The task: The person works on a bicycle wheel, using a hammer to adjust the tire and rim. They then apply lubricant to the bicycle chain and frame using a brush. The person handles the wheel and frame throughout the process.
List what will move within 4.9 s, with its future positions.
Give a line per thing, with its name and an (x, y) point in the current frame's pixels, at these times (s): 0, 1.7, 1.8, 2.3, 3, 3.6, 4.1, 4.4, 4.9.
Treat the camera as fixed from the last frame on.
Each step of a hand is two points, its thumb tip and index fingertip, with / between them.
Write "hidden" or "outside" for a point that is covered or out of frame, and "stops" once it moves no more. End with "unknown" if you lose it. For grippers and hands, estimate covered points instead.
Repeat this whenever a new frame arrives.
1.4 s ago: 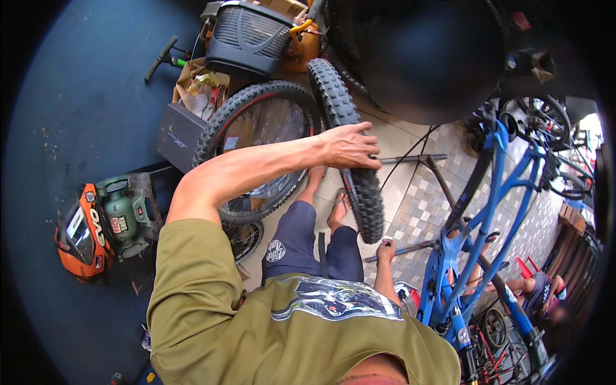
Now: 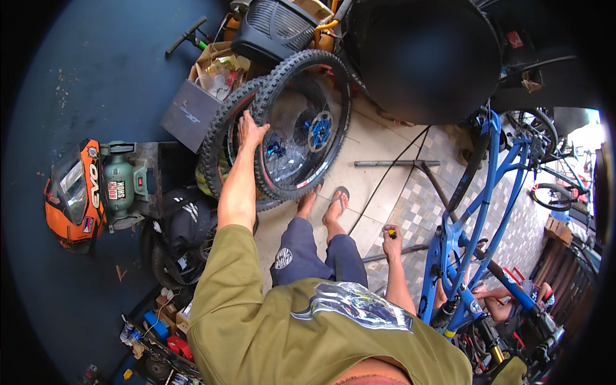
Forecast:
knobby bicycle wheel with blue hub: (302, 125) (349, 88) stops
yellow-handled paintbrush: (392, 233) (425, 381) (428, 369) (433, 364) (442, 363) outside (542, 270) (561, 226) (558, 176)
blue bicycle frame with saddle: (454, 245) (440, 264) (435, 260) (445, 264) (456, 265) (476, 286) (485, 276) stops
blue bicycle repair stand: (486, 262) (522, 277) (514, 275) (512, 279) (535, 298) (513, 286) stops
long black cable: (383, 178) (383, 178) (383, 178) (383, 178) (383, 178) (383, 178) (383, 178) (517, 164) (524, 144)
left hand: (270, 125)/(248, 109) (521, 298)/(523, 295) (521, 296)/(523, 293) (527, 296)/(527, 292) (529, 297)/(531, 292) (568, 223)/(568, 218) (553, 129)/(553, 128) (544, 133)/(549, 130) (535, 126)/(536, 122)
right hand: (385, 229)/(386, 227) (424, 372)/(431, 374) (424, 364)/(432, 368) (430, 357)/(439, 363) (447, 361)/(452, 363) outside (538, 269)/(541, 274) (556, 222)/(562, 225) (559, 170)/(557, 171)

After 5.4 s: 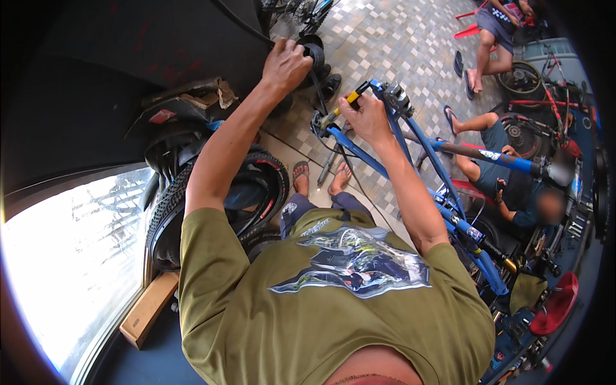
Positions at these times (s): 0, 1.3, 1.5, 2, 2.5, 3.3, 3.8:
yellow-handled paintbrush: (345, 103) (412, 185) (384, 207) (313, 146) (316, 153) (312, 156) (315, 147)
long black cable: (321, 101) (284, 125) (273, 147) (257, 200) (244, 213) (252, 202) (251, 207)
left hand: (306, 65)/(301, 66) (262, 71)/(258, 76) (245, 119)/(243, 121) (238, 192)/(238, 191) (226, 200)/(225, 199) (235, 189)/(235, 188) (235, 193)/(232, 192)
right hand: (340, 102)/(343, 103) (409, 192)/(413, 181) (383, 210)/(385, 198) (315, 155)/(315, 145) (315, 150)/(317, 141) (314, 159)/(315, 150) (319, 146)/(317, 138)

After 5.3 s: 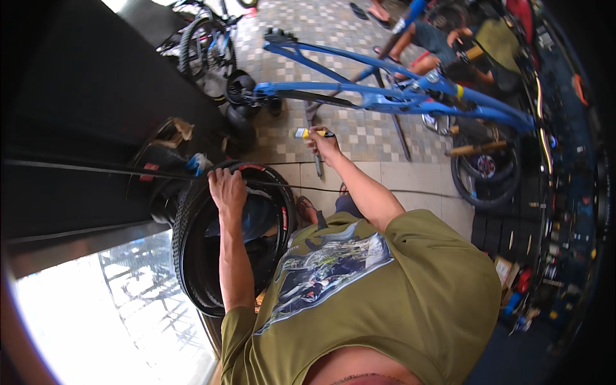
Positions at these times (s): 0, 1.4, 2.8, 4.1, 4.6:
yellow-handled paintbrush: (312, 133) (370, 125) (366, 133) (367, 122) (364, 119)
long black cable: (255, 182) (257, 190) (253, 187) (253, 193) (248, 198)
left hand: (242, 181)/(238, 177) (237, 191)/(230, 188) (237, 184)/(229, 181) (236, 191)/(228, 189) (230, 200)/(222, 199)
right hand: (310, 132)/(312, 131) (369, 122)/(370, 117) (365, 138)/(368, 123) (368, 119)/(369, 119) (361, 118)/(364, 116)

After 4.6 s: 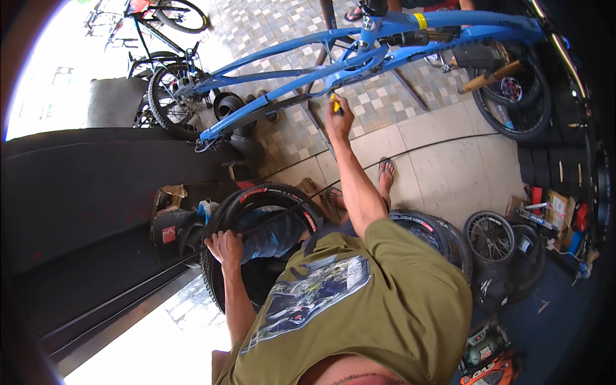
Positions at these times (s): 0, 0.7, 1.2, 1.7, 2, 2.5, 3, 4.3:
yellow-handled paintbrush: (335, 103) (358, 99) (351, 95) (354, 100) (364, 101) (368, 109) (352, 99) (192, 59)
long black cable: (255, 228) (250, 226) (252, 227) (253, 223) (252, 223) (255, 213) (253, 222) (243, 209)
left hand: (239, 237)/(232, 238) (236, 229)/(228, 231) (235, 233)/(227, 234) (236, 233)/(228, 234) (235, 230)/(228, 231) (233, 230)/(226, 231) (232, 230)/(224, 230) (225, 220)/(221, 224)
right hand: (331, 103)/(335, 99) (350, 92)/(351, 88) (342, 92)/(347, 89) (349, 92)/(351, 93) (364, 91)/(360, 94) (361, 104)/(360, 101) (346, 95)/(347, 91) (185, 68)/(197, 61)

